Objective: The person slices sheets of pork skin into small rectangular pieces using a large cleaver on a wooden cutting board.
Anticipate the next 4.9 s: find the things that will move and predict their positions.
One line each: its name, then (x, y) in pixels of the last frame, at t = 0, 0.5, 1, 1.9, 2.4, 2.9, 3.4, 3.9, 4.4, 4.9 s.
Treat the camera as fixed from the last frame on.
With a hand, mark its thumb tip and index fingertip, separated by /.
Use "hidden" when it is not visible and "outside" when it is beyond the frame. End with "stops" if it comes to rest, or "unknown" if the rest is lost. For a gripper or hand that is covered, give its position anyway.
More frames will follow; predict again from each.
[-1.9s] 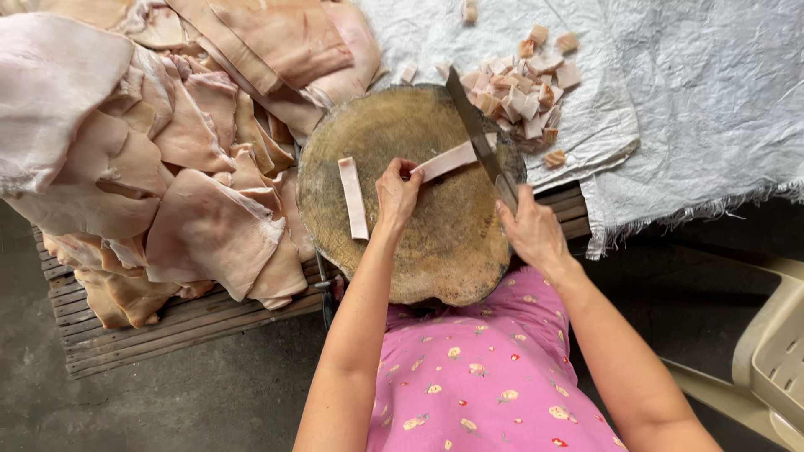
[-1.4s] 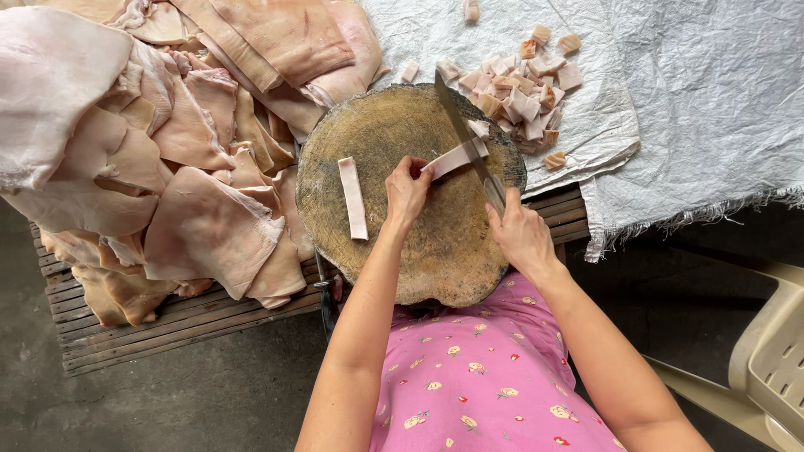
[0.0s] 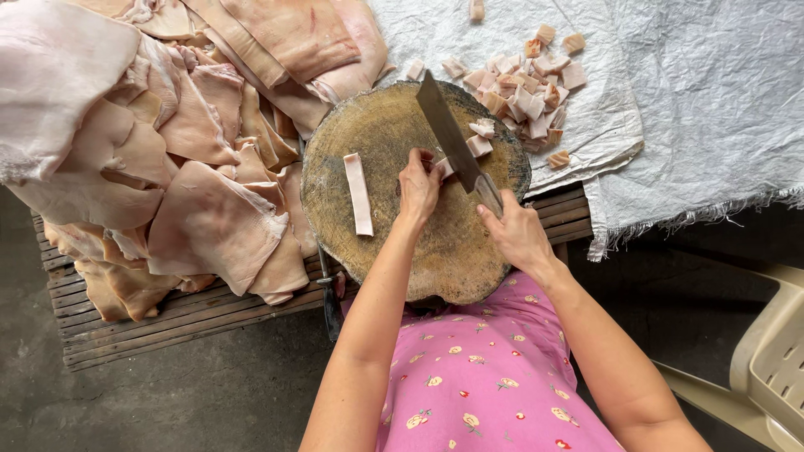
large cleaver: (454, 141) (489, 212) (523, 141) (486, 103) (467, 135) (454, 149) (481, 210) (524, 101) (379, 186) (374, 174)
pork skin strip: (358, 193) (362, 205) (474, 142) (458, 153) (464, 150) (467, 148) (469, 147) hidden hidden hidden
squarish pork skin sheet: (215, 227) (215, 227) (215, 227) (215, 227) (215, 227) (215, 227) (215, 227) (215, 227) (215, 227) (225, 211)
left hand: (437, 165)/(431, 159) (366, 175)/(353, 165) (438, 148)/(435, 143) (431, 164)/(431, 161) (434, 162)/(435, 157) (433, 163)/(430, 156) (397, 182)/(393, 174) (403, 186)/(401, 182) (302, 226)/(276, 219) (252, 240)/(245, 220)
right hand: (482, 208)/(498, 207) (532, 260)/(546, 243) (532, 210)/(549, 208) (509, 190)/(524, 182) (493, 201)/(510, 199) (475, 210)/(494, 207) (531, 257)/(545, 240) (553, 182)/(571, 175) (418, 250)/(429, 237) (412, 232)/(429, 217)

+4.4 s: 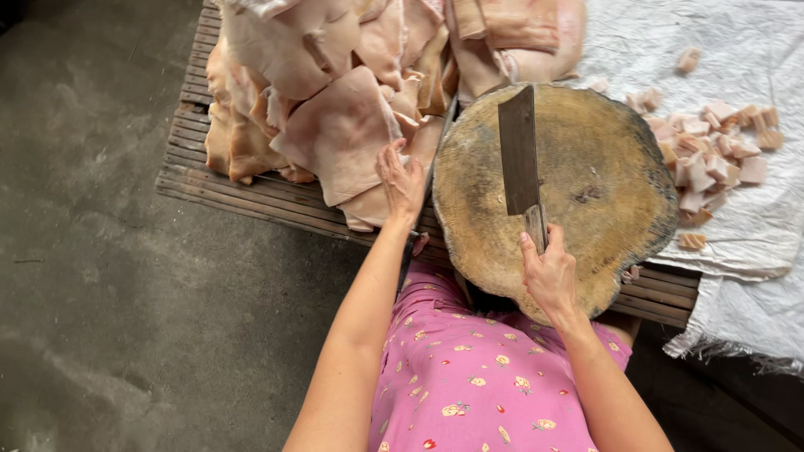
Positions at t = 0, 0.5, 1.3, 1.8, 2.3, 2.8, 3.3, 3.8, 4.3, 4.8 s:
large cleaver: (521, 163) (524, 150) (706, 191) (685, 190) (687, 194) (685, 192) (690, 192) (691, 192) (660, 158) (628, 121)
squarish pork skin sheet: (339, 134) (359, 114) (538, 158) (574, 175) (572, 174) (570, 182) (604, 178) (531, 177) (544, 184) (531, 182)
left hand: (419, 162)/(402, 144) (363, 152)/(368, 131) (507, 125)/(521, 117) (520, 214)/(498, 175) (550, 210)/(533, 198) (503, 199)/(502, 194) (592, 181)/(611, 129) (497, 131)/(482, 98) (491, 190)/(474, 132) (488, 174)/(463, 132)
right hand: (523, 241)/(537, 235) (529, 221)/(548, 217) (670, 269)/(689, 277) (649, 263)/(675, 266) (654, 265)/(680, 266) (651, 266)/(677, 267) (656, 266)/(678, 268) (657, 265)/(676, 268) (628, 247)/(650, 239) (619, 222)/(640, 214)

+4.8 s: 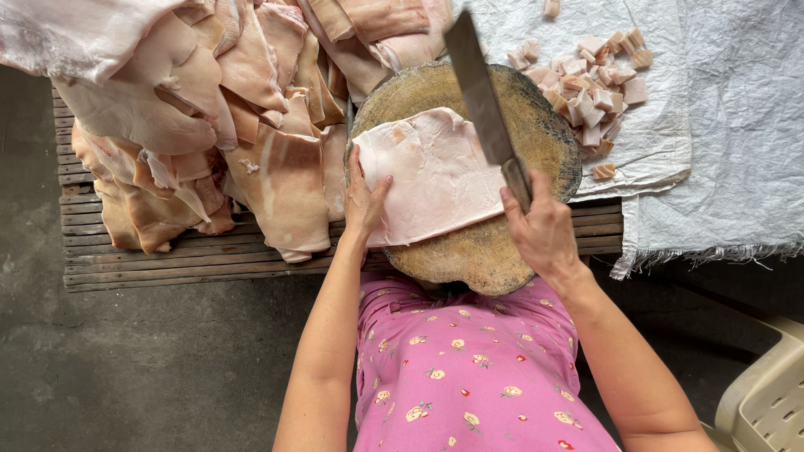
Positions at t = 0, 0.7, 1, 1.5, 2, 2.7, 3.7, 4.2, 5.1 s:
large cleaver: (484, 100) (473, 120) (455, 82) (517, 72) (495, 141) (495, 133) (564, 82) (441, 109) (470, 174)
squarish pork skin sheet: (430, 176) (429, 176) (428, 186) (440, 180) (433, 186) (430, 184) (440, 176) (428, 182) (420, 198)
left hand: (390, 181)/(353, 147) (430, 135)/(417, 102) (447, 141)/(438, 110) (434, 146)/(433, 138) (433, 164)/(437, 151) (414, 160)/(426, 142) (430, 136)/(424, 111) (422, 126)/(427, 109) (399, 172)/(412, 158)
right hand: (508, 192)/(524, 179) (491, 193)/(510, 184) (473, 152)/(489, 146) (526, 157)/(543, 143) (527, 235)/(546, 217) (509, 208)/(527, 201) (511, 194)/(536, 177) (461, 181)/(477, 171) (497, 251)/(511, 229)

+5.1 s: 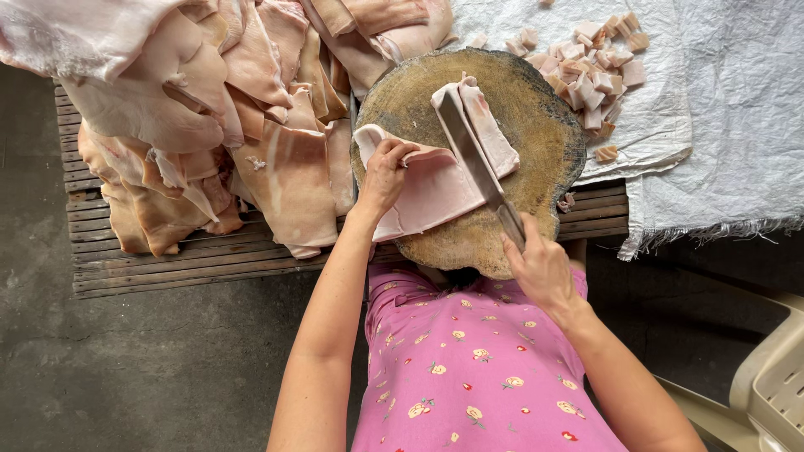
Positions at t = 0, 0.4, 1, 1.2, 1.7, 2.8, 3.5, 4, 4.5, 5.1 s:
large cleaver: (475, 161) (465, 187) (483, 165) (510, 147) (508, 146) (498, 133) (548, 84) (438, 101) (499, 98) (502, 161)
squarish pork skin sheet: (425, 188) (421, 196) (425, 182) (448, 164) (448, 164) (428, 178) (438, 179) (423, 185) (429, 192) (424, 186)
left hand: (403, 163)/(415, 148) (400, 164)/(414, 147) (413, 138)/(423, 121) (453, 106)/(459, 100) (406, 131)/(393, 131) (395, 146)/(389, 145) (426, 157)/(417, 134) (421, 162)/(434, 151) (411, 180)/(425, 166) (425, 151)/(431, 140)
right hand: (504, 236)/(517, 215) (484, 241)/(503, 224) (510, 226)/(525, 209) (529, 218)/(546, 202) (526, 215)/(542, 199) (518, 211)/(531, 194) (502, 197)/(526, 182) (466, 165)/(479, 152) (523, 205)/(544, 183) (525, 231)/(539, 215)

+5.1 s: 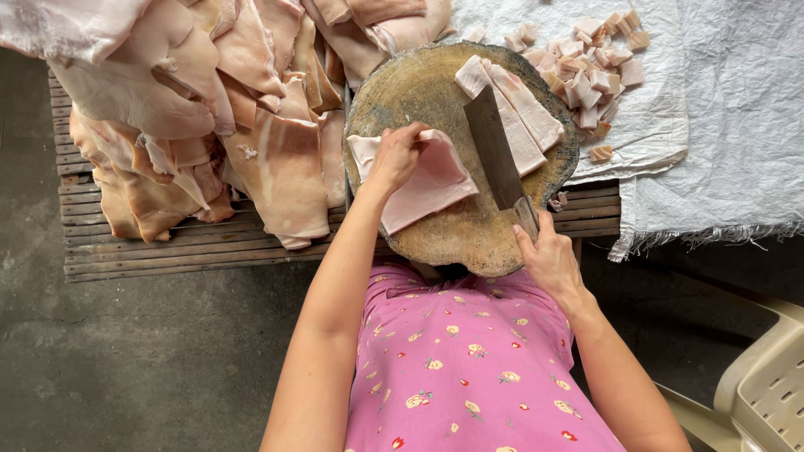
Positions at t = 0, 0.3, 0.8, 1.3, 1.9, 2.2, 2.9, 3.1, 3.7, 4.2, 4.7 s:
large cleaver: (496, 157) (485, 123) (439, 140) (452, 112) (457, 159) (478, 162) (430, 131) (423, 131) (429, 121) (446, 130) (458, 173)
squarish pork skin sheet: (418, 180) (429, 165) (415, 175) (417, 187) (422, 193) (419, 170) (417, 169) (412, 173) (411, 185) (412, 202) (405, 178)
left hand: (419, 144)/(427, 134) (417, 123)/(409, 96) (413, 148)/(406, 121) (407, 164)/(414, 149) (400, 178)/(413, 162) (412, 143)/(413, 115) (405, 149)/(396, 122) (414, 147)/(400, 127) (395, 156)/(399, 136) (393, 185)/(401, 169) (394, 142)/(391, 126)
right hand: (517, 228)/(532, 212) (506, 209)/(521, 189) (463, 210)/(482, 196) (479, 173)/(491, 162) (489, 224)/(505, 209) (503, 231)/(516, 217) (458, 207)/(476, 194) (452, 195)/(467, 189) (461, 185)/(476, 176) (474, 225)/(490, 203) (488, 240)/(506, 232)

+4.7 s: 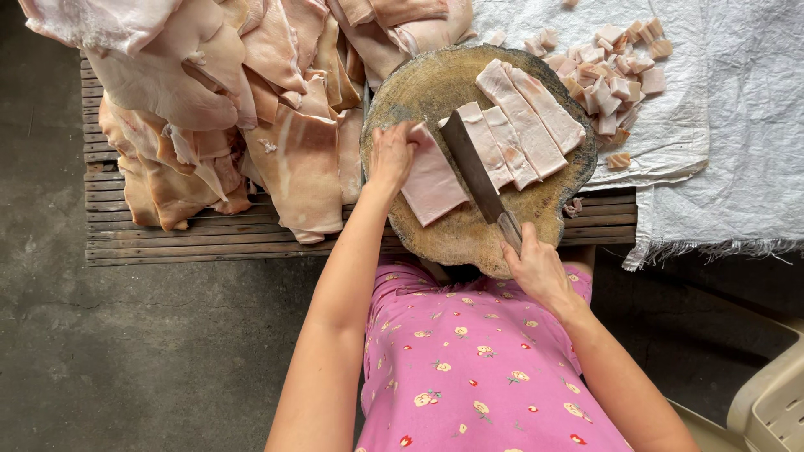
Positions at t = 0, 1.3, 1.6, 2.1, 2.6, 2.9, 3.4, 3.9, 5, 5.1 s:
large cleaver: (476, 176) (396, 77) (431, 121) (446, 167) (460, 178) (453, 91) (421, 147) (443, 113) (436, 177) (432, 135)
squarish pork skin sheet: (427, 177) (424, 188) (420, 181) (422, 195) (423, 181) (422, 173) (421, 185) (409, 177) (405, 193) (408, 193)
left hand: (412, 142)/(410, 126) (417, 150)/(416, 138) (398, 158)/(399, 143) (398, 184)/(407, 166) (408, 152)/(406, 140) (370, 128)/(350, 101) (411, 159)/(403, 145) (396, 169)/(394, 154) (386, 170)/(378, 159) (386, 173)/(379, 163)
right hand: (504, 244)/(521, 236) (426, 144)/(443, 128) (461, 186)/(477, 179) (470, 232)/(487, 215) (490, 248)/(503, 232) (487, 205)/(508, 182) (450, 213)/(470, 202) (467, 183)/(479, 173) (470, 248)/(482, 230) (474, 246)/(487, 228)

